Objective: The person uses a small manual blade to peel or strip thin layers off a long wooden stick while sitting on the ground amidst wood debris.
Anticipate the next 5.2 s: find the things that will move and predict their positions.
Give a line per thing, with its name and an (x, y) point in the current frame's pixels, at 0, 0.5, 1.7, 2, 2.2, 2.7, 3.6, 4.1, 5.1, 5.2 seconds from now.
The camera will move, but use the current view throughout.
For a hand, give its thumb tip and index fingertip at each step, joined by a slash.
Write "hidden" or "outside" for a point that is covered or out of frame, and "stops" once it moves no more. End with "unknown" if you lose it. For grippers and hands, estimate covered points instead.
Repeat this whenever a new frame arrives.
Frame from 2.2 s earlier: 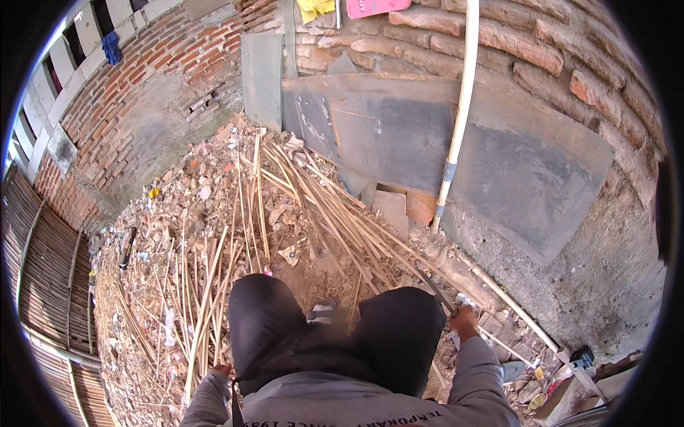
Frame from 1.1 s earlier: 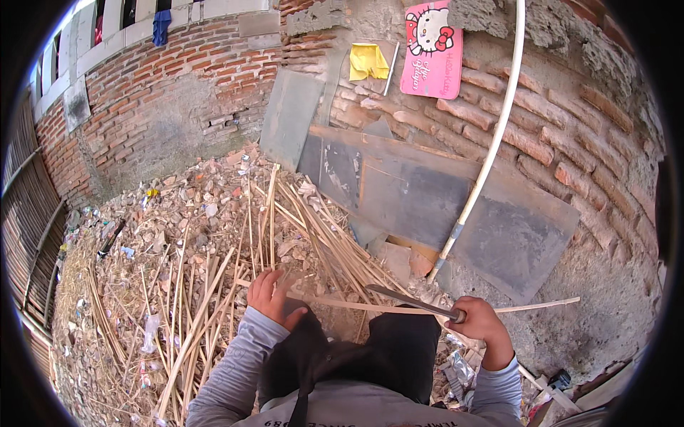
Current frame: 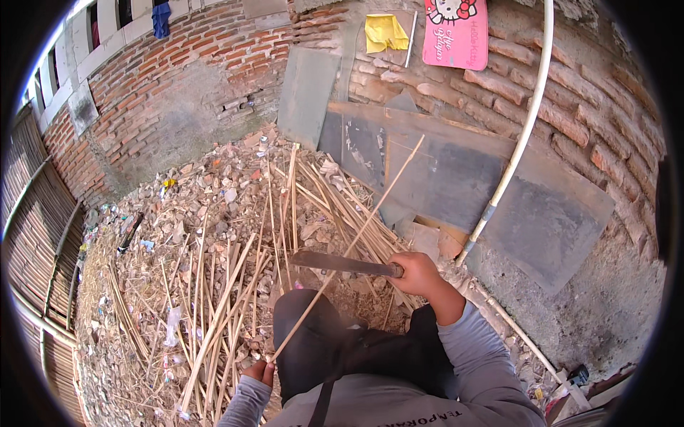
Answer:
machete blade with handle: (349, 265) (345, 278) (328, 292) (347, 259) (325, 297) (328, 291) (348, 256) (330, 280) (344, 281) (343, 283)
long thin bamboo strip: (351, 247) (354, 266) (354, 265) (349, 263) (353, 266) (354, 270) (356, 266) (357, 264) (371, 256) (369, 256)
left hand: (273, 365)/(268, 369) (282, 356)/(277, 364) (280, 355)/(276, 368) (279, 353)/(276, 365) (281, 355)/(275, 364) (281, 354)/(277, 358) (281, 353)/(275, 359) (280, 353)/(275, 359) (290, 360)/(282, 368) (290, 359)/(281, 366)
right hand: (390, 278)/(390, 267) (387, 292)/(389, 284) (370, 301)/(372, 292) (375, 287)/(380, 280) (367, 304)/(370, 294) (369, 302)/(372, 293) (376, 284)/(381, 276) (367, 296)/(369, 286) (392, 293)/(390, 281) (390, 295)/(389, 283)

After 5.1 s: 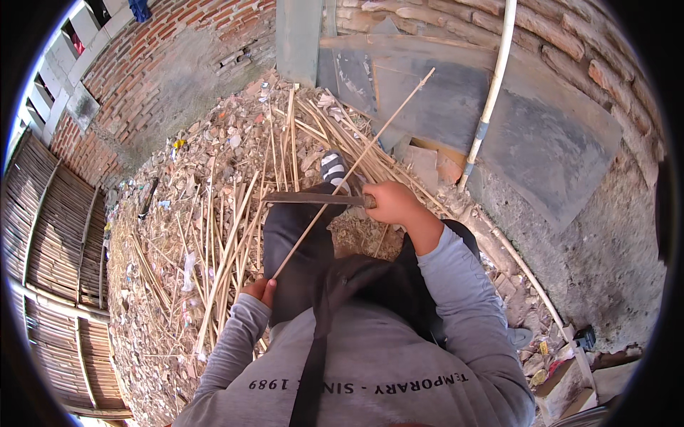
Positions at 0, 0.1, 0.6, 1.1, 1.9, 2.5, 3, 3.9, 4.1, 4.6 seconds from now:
machete blade with handle: (320, 199) (319, 201) (318, 219) (337, 195) (342, 191) (338, 190) (339, 192) (351, 173) (339, 190) (338, 188)
long thin bamboo strip: (349, 173) (349, 173) (366, 192) (377, 201) (354, 201) (342, 197) (348, 189) (345, 203) (349, 204) (351, 205)
left hand: (273, 282)/(269, 291) (273, 280)/(269, 290) (284, 286)/(281, 294) (280, 290)/(277, 298) (276, 277)/(270, 283) (297, 264)/(288, 258) (282, 271)/(279, 271) (278, 276)/(273, 275) (279, 276)/(272, 269) (278, 276)/(272, 268)
right hand: (369, 210)/(367, 197) (369, 212)/(368, 200) (364, 223)/(364, 214) (377, 206)/(381, 197) (387, 206)/(383, 191) (385, 204)/(382, 191) (384, 205)/(383, 192) (384, 197)/(388, 186) (379, 204)/(384, 194) (387, 197)/(387, 189)

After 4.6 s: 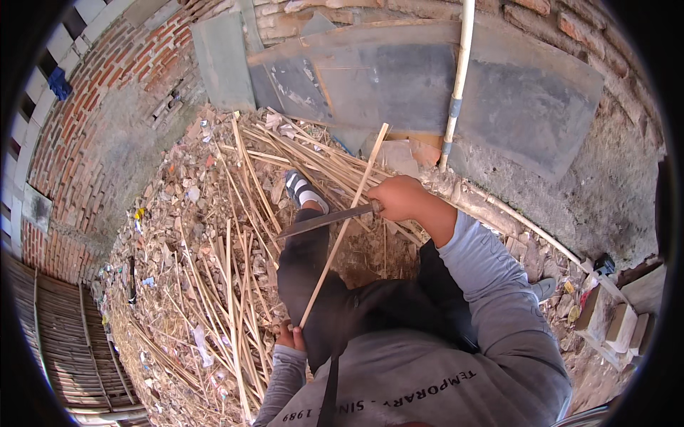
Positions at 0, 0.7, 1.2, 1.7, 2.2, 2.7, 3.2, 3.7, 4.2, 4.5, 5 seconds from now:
machete blade with handle: (329, 219) (335, 191) (330, 207) (326, 228) (329, 205) (332, 202) (328, 210) (329, 203) stops
long thin bamboo strip: (344, 226) (339, 222) (338, 219) (337, 218) (332, 216) (333, 218) (331, 216) stops
right hand: (385, 211)/(381, 202) (385, 205)/(382, 194) (382, 214)/(377, 201) (379, 227)/(371, 209) (374, 218)/(376, 204) (381, 213)/(380, 198) (376, 220)/(375, 205) (377, 212)/(379, 199) stops

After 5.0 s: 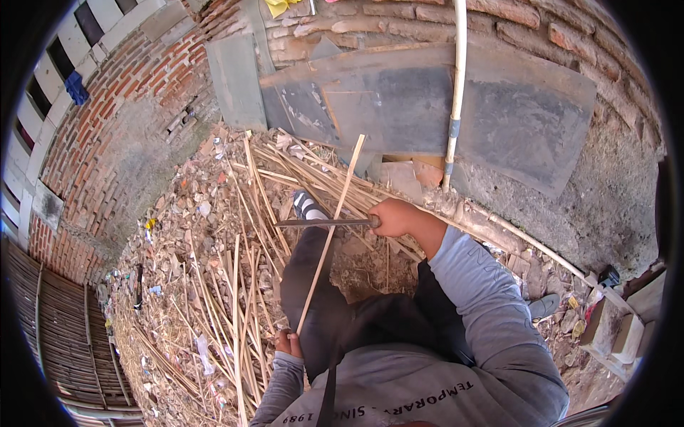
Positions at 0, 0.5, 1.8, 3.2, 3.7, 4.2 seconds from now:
machete blade with handle: (328, 222) (327, 221) (333, 233) (328, 214) (375, 143) (333, 195)
long thin bamboo strip: (330, 235) (329, 235) (329, 249) (312, 236) (313, 244) (322, 246)
left hand: (294, 334)/(290, 331) (292, 334)/(288, 330) (297, 349)/(296, 352) (274, 345)/(276, 349) (281, 349)/(281, 353) (297, 351)/(300, 353)
right hand: (373, 233)/(376, 222) (371, 235)/(373, 222) (381, 237)/(378, 225) (380, 215)/(378, 202) (399, 180)/(408, 170) (379, 209)/(383, 198)

